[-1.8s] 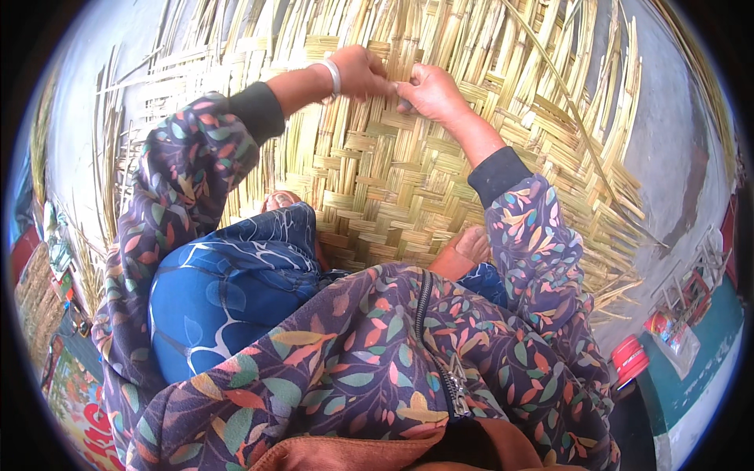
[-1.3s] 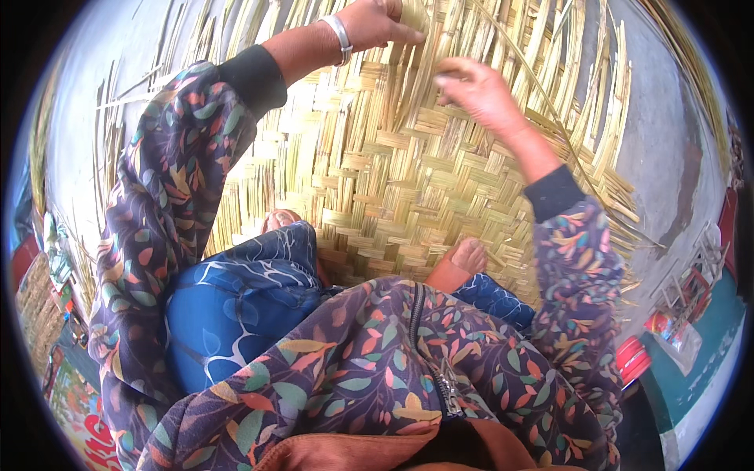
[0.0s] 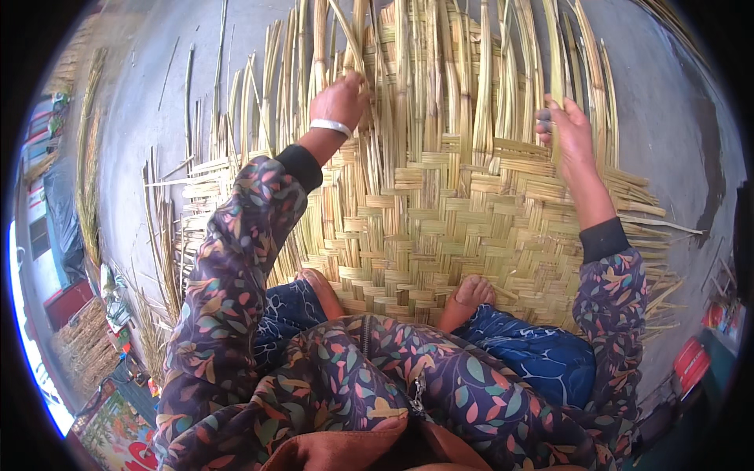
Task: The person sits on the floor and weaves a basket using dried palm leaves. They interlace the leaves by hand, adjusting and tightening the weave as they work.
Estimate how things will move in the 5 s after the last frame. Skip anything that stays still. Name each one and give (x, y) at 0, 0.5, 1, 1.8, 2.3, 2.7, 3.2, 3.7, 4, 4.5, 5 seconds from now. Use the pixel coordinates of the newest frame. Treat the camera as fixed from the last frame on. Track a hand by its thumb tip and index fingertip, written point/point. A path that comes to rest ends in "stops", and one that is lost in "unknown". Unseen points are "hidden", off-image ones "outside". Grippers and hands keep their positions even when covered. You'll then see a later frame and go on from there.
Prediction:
long dried palm leaf strip: (556, 100) (518, 114) (485, 81) (503, 65) (518, 64) (512, 64) (501, 76) (448, 73) (398, 70) (379, 126) (367, 130)
left hand: (372, 94)/(359, 83) (393, 71)/(397, 83) (420, 64)/(405, 81) (431, 45)/(445, 65) (408, 26)/(441, 43) (411, 30)/(428, 43) (459, 45)/(478, 54) (394, 20)/(400, 20) (332, 45)/(337, 42) (315, 121)/(317, 122) (301, 122)/(307, 122)
right hand: (552, 104)/(546, 98) (506, 91)/(505, 89) (475, 84)/(475, 83) (493, 79)/(493, 79) (500, 82)/(495, 82) (499, 80)/(492, 83) (488, 86)/(482, 79) (469, 97)/(459, 97) (482, 101)/(482, 108) (489, 127)/(501, 128) (500, 123)/(516, 127)

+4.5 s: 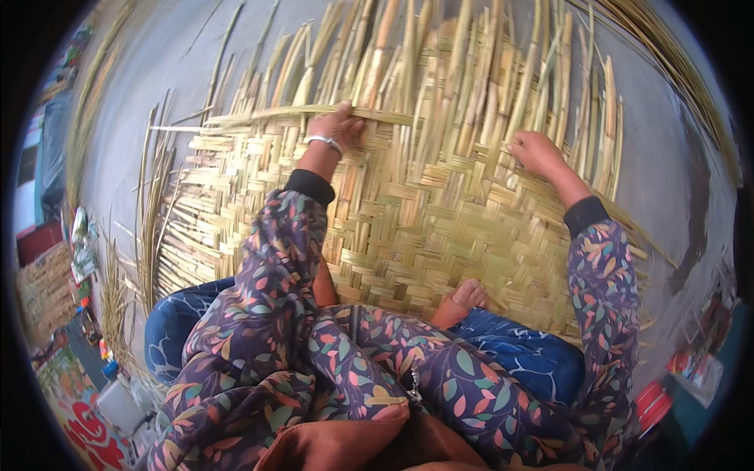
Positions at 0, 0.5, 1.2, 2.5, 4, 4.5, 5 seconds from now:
long dried palm leaf strip: (410, 120) (405, 120) (408, 118) (421, 91) (420, 99) (414, 111) (414, 121)
left hand: (344, 102)/(345, 104) (329, 100)/(334, 102) (328, 83)/(339, 91) (393, 76)/(387, 75) (397, 66)/(397, 71) (386, 79)/(386, 73) (364, 109)/(362, 102)
right hand: (509, 147)/(519, 150) (520, 145)/(533, 153) (418, 119)/(420, 109) (420, 102)/(425, 110) (415, 105)/(425, 100) (412, 115)/(416, 107) (431, 132)/(422, 118)

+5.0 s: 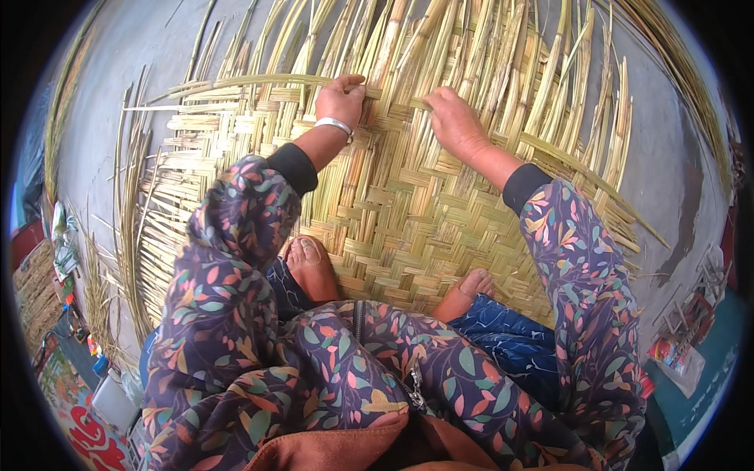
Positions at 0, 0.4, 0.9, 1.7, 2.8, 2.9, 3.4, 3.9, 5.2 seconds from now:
long dried palm leaf strip: (418, 104) (414, 105) (413, 114) (378, 97) (397, 86) (397, 83) (403, 83) (381, 85) (332, 86)
left hand: (364, 88)/(362, 81) (334, 91)/(339, 79) (359, 89)/(343, 89) (303, 49)/(298, 56) (377, 46)/(361, 48) (376, 48)/(360, 49) (379, 44)/(366, 43) (334, 24)/(339, 20) (270, 76)/(272, 74)
right hand: (436, 115)/(426, 100) (434, 122)/(426, 116) (428, 121)/(421, 111) (369, 99)/(384, 93) (378, 79)/(389, 82) (379, 79)/(391, 82) (382, 79)/(393, 83) (369, 86)/(381, 81) (307, 85)/(317, 84)

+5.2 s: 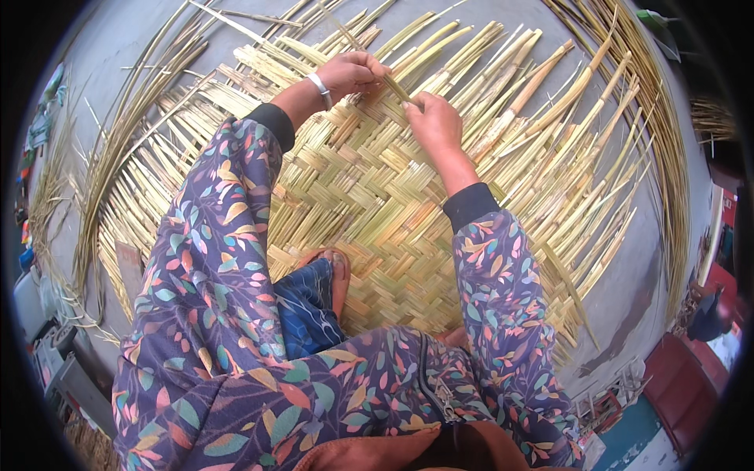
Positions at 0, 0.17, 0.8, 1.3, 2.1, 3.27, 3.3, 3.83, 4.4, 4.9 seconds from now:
long dried palm leaf strip: (415, 108) (418, 109) (429, 109) (435, 116) (423, 110) (451, 154) (450, 153) (475, 181) (510, 218) (524, 234)
left hand: (377, 73)/(380, 73) (387, 78)/(395, 78) (411, 86)/(394, 78) (416, 88)/(398, 84) (414, 77)/(411, 70) (365, 110)/(356, 83) (367, 114)/(359, 87) (347, 122)/(354, 101) (479, 194)/(484, 185) (534, 242)/(530, 233)
right hand: (407, 107)/(413, 108) (411, 105)/(418, 108) (423, 105)/(428, 109) (424, 108)/(431, 113) (413, 108)/(416, 103) (414, 141)/(414, 127) (414, 143)/(414, 127) (532, 266)/(529, 249) (561, 276)/(557, 272) (575, 299)/(573, 296)

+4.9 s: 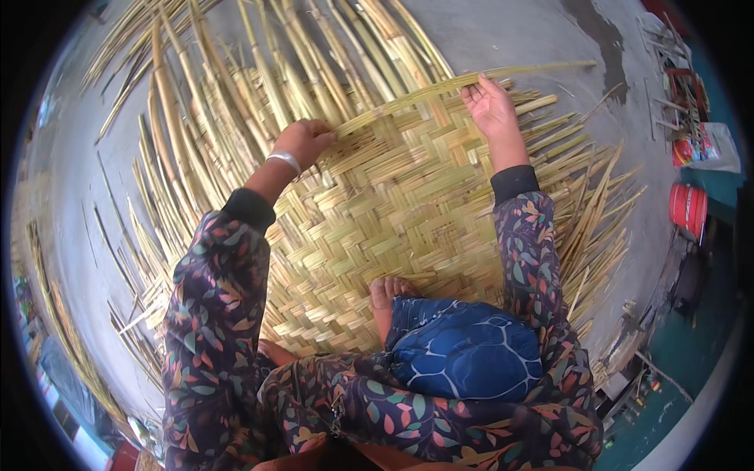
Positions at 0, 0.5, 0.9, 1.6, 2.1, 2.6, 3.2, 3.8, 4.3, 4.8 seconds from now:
long dried palm leaf strip: (344, 130) (337, 136) (305, 136) (311, 135) (312, 133) (310, 130) (309, 130) (311, 137) (329, 134) (335, 127)
left hand: (332, 136)/(327, 133) (330, 142)/(322, 142) (306, 131)/(300, 136) (310, 131)/(302, 135) (310, 130)/(305, 137) (307, 128)/(303, 135) (307, 129)/(303, 134) (309, 132)/(305, 139) (324, 139)/(319, 133) (327, 130)/(323, 131)
right hand: (480, 74)/(478, 73) (482, 53)/(476, 51) (354, 63)/(358, 48) (353, 74)/(350, 63) (319, 80)/(329, 64) (326, 68)/(326, 70) (344, 62)/(347, 63) (322, 70)/(344, 68) (325, 74)/(320, 74) (386, 91)/(381, 85)

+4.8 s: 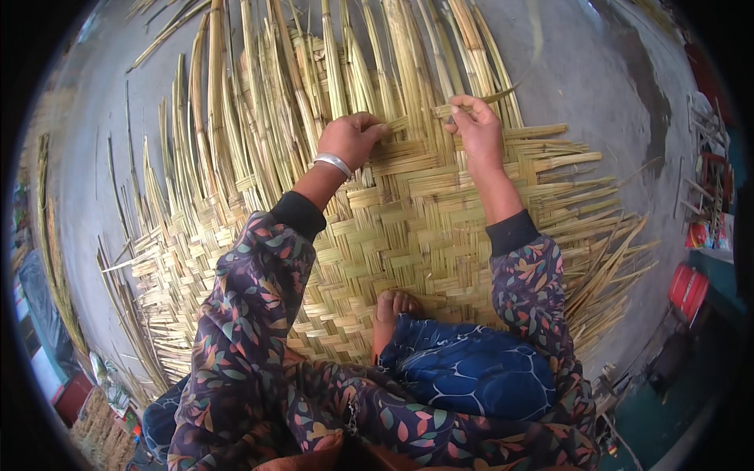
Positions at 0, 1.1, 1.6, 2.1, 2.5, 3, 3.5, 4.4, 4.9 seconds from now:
long dried palm leaf strip: (386, 127) (367, 142) (375, 142) (367, 143) (365, 144) (368, 144) (364, 144) (370, 144) (371, 144)
left hand: (383, 127)/(377, 127) (438, 142)/(442, 122) (453, 122)/(440, 120) (446, 118)/(434, 122) (445, 115)/(431, 117) (449, 122)/(441, 119) (446, 125)/(439, 117) (493, 133)/(492, 121) (500, 119)/(486, 115)
right hand: (451, 107)/(449, 100) (559, 121)/(545, 117) (497, 65)/(487, 68) (454, 74)/(469, 70) (439, 80)/(455, 57) (474, 72)/(464, 72) (517, 110)/(514, 104) (546, 129)/(542, 122) (501, 106)/(504, 93)

